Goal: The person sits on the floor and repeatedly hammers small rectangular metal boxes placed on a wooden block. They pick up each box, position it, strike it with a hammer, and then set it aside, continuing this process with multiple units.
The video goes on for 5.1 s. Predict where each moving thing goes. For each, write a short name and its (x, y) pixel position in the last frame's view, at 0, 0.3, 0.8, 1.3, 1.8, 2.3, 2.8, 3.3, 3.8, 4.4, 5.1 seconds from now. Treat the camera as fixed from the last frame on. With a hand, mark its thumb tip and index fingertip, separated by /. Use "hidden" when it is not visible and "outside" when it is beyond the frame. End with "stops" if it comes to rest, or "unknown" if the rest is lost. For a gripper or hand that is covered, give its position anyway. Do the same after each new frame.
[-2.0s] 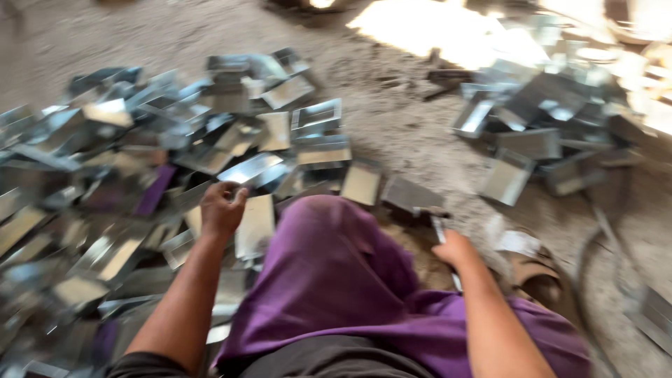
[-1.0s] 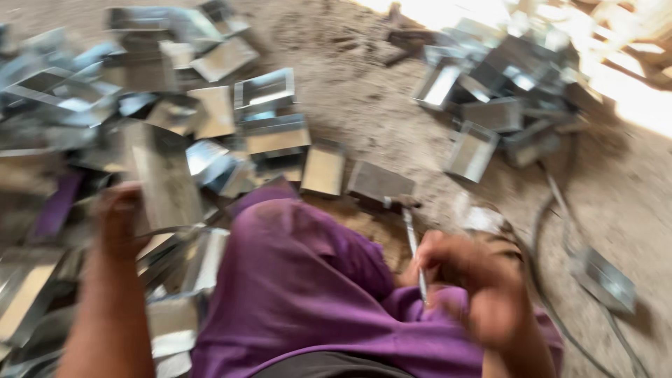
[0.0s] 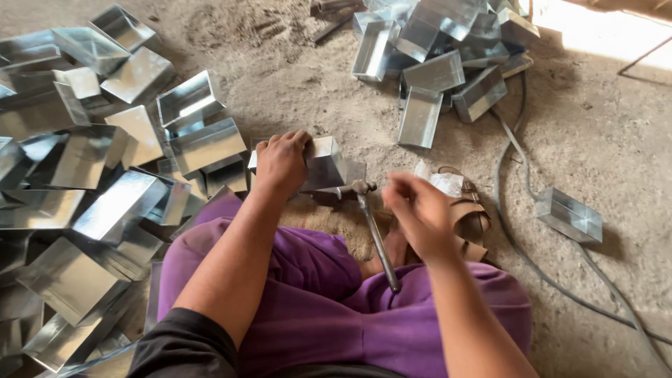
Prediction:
ball-peen hammer: (372, 225) (367, 226) (422, 155) (428, 152) (368, 124) (473, 136) (392, 173) (389, 173) (392, 176) (398, 174) (396, 171)
rectangular sheet-metal box: (307, 164) (300, 167) (313, 173) (331, 171) (345, 168) (313, 177) (312, 172) (314, 171) (314, 175) (315, 186) (308, 188)
left hand: (303, 151)/(309, 140) (309, 148)/(308, 146) (318, 166)/(326, 161) (323, 159)/(322, 155) (322, 165)/(323, 152) (317, 170)/(325, 168) (318, 169)/(325, 166) (323, 168)/(327, 166) (330, 180)/(316, 147) (319, 206)/(309, 152) (314, 180)/(293, 161)
right hand: (391, 205)/(386, 194) (356, 222)/(359, 222) (407, 171)/(410, 163) (418, 171)/(420, 164) (355, 148)/(356, 150) (452, 163)/(463, 145) (394, 188)/(399, 182) (386, 190)/(390, 176) (392, 192)/(397, 179) (397, 190)/(399, 181) (392, 185)/(397, 174)

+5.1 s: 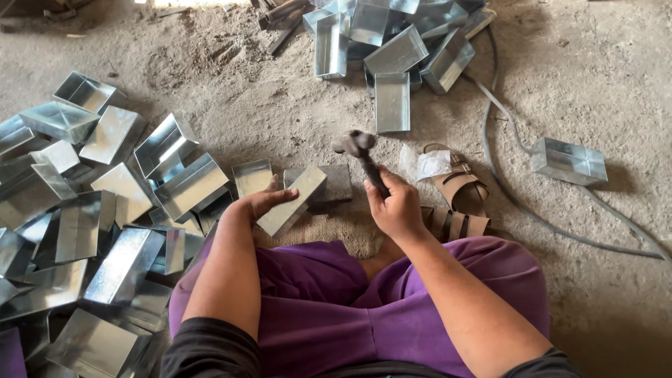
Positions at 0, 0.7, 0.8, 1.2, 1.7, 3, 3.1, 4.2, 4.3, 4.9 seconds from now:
ball-peen hammer: (370, 168) (392, 171) (390, 170) (382, 174) (384, 174) (301, 154) (311, 148) (350, 184) (354, 179) (381, 178)
rectangular sheet-metal box: (292, 202) (288, 187) (286, 190) (297, 195) (293, 194) (323, 177) (324, 179) (294, 188) (292, 192) (296, 200)
left hand: (294, 195)/(272, 178) (313, 200)/(280, 162) (312, 183)/(277, 158) (293, 205)/(301, 165) (287, 181)/(295, 175) (301, 179)/(296, 163) (301, 178)/(297, 164) (293, 182)/(300, 176) (291, 184)/(300, 178) (311, 202)/(294, 169)
right hand: (369, 184)/(371, 171) (381, 177)/(383, 183) (381, 179)/(381, 184) (374, 186)/(374, 186) (375, 183)/(379, 184) (316, 167)/(317, 159) (322, 168)/(324, 153) (355, 197)/(358, 187) (357, 191)/(359, 182) (375, 190)/(382, 186)

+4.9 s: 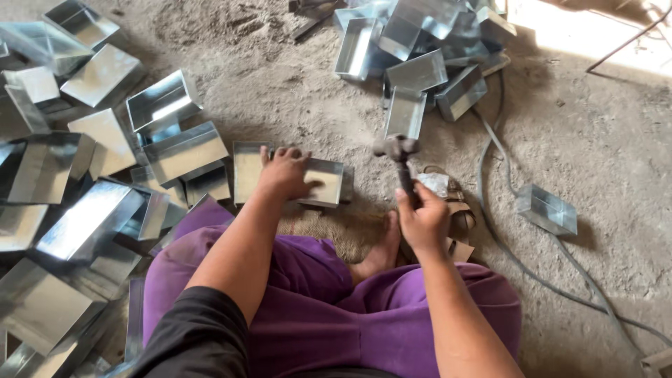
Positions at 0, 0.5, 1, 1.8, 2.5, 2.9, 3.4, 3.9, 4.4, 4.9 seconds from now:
ball-peen hammer: (405, 176) (366, 188) (457, 175) (418, 171) (397, 167) (399, 165) (428, 157) (389, 175) (395, 171) (373, 176)
rectangular sheet-metal box: (307, 181) (300, 170) (303, 186) (322, 149) (322, 151) (320, 150) (296, 184) (299, 182) (295, 171) (296, 171)
left hand: (322, 185)/(310, 149) (304, 204)/(307, 142) (307, 183)/(277, 155) (322, 181)/(282, 119) (330, 185)/(293, 132) (329, 185)/(295, 132) (295, 181)/(278, 149) (296, 184)/(277, 148) (320, 164)/(301, 139) (319, 172)/(296, 142)
right hand: (398, 187)/(404, 184) (366, 198)/(371, 193) (436, 191)/(438, 186) (409, 182)/(408, 178) (392, 189)/(396, 177) (392, 180)/(394, 173) (419, 174)/(415, 175) (384, 184)/(386, 189) (388, 182)/(393, 179) (371, 190)/(376, 188)

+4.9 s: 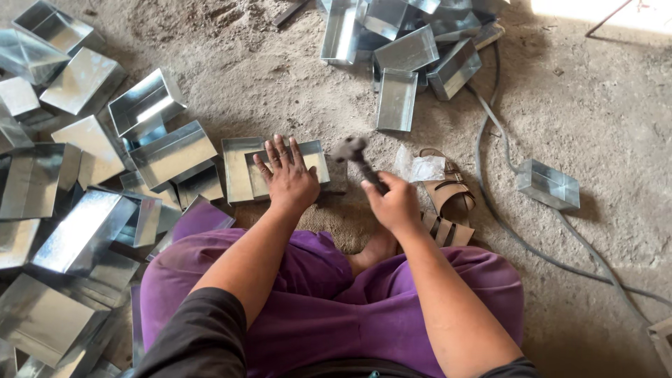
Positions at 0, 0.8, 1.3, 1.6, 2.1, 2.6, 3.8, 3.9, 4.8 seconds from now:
ball-peen hammer: (366, 170) (375, 169) (351, 188) (376, 176) (389, 167) (372, 162) (359, 173) (355, 172) (398, 156)
rectangular sheet-metal box: (289, 168) (301, 157) (298, 163) (295, 175) (292, 166) (294, 171) (302, 179) (303, 178) (310, 155)
left hand: (312, 168)/(287, 138) (276, 162)/(276, 154) (279, 180)/(273, 165) (319, 171)/(273, 138) (307, 197)/(296, 133) (308, 203)/(304, 139) (303, 207)/(311, 147) (304, 207)/(311, 148) (322, 195)/(281, 134)
right hand: (365, 184)/(370, 181) (372, 184)/(376, 179) (353, 198)/(360, 191) (376, 188)/(381, 189) (386, 179)/(388, 177) (371, 179)/(374, 176) (359, 179)/(361, 175) (353, 180)/(357, 177) (389, 163)/(387, 172)

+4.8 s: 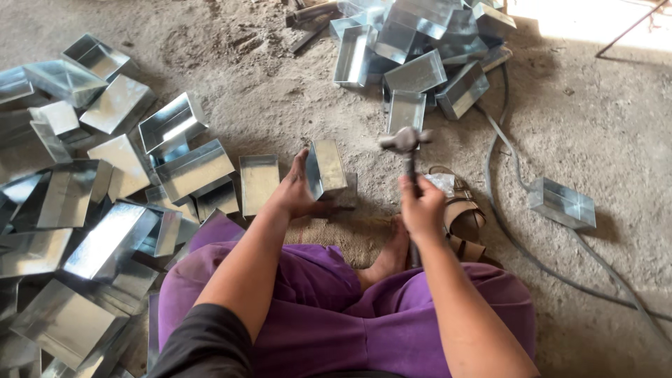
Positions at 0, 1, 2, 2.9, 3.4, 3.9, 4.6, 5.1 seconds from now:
ball-peen hammer: (411, 170) (414, 173) (368, 220) (388, 199) (386, 205) (377, 217) (424, 176) (375, 185)
rectangular sheet-metal box: (326, 169) (299, 198) (474, 11) hidden hidden hidden hidden hidden
rectangular sheet-metal box: (112, 243) (112, 243) (112, 243) (112, 243) (115, 228) (145, 181) (304, 178) (314, 172)
left hand: (336, 208)/(298, 150) (312, 186)/(287, 167) (454, 17)/outside (144, 271)/(133, 268) (183, 215)/(176, 208) (81, 185)/(99, 171) (331, 199)/(330, 170) (317, 207)/(309, 147)
right hand: (402, 177)/(399, 186) (404, 185)/(401, 186) (360, 225)/(372, 209) (384, 185)/(395, 188) (391, 197)/(397, 195) (367, 211)/(375, 212) (406, 181)/(407, 172) (373, 195)/(376, 196)

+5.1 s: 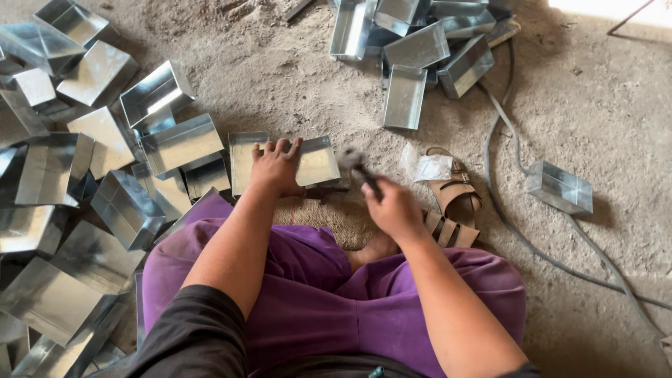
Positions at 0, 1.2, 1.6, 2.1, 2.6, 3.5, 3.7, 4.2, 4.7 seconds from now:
ball-peen hammer: (366, 176) (371, 162) (414, 156) (396, 169) (370, 166) (538, 186) (351, 165) (359, 166) (379, 164)
rectangular sheet-metal box: (301, 164) (310, 176) (329, 151) (316, 141) (316, 143) (280, 184) (284, 181) (282, 190) (289, 186)
left hand: (306, 198)/(298, 135) (305, 208)/(315, 147) (329, 193)/(302, 119) (332, 177)/(298, 121) (333, 175)/(300, 119) (294, 168)/(265, 151) (295, 170)/(267, 149) (295, 177)/(268, 149) (300, 195)/(282, 144)
right hand: (364, 188)/(368, 188) (367, 172)/(369, 175) (404, 168)/(406, 168) (381, 184)/(381, 176) (375, 178)/(375, 172) (492, 205)/(491, 174) (352, 177)/(350, 180) (355, 176)/(355, 175) (373, 173)/(375, 185)

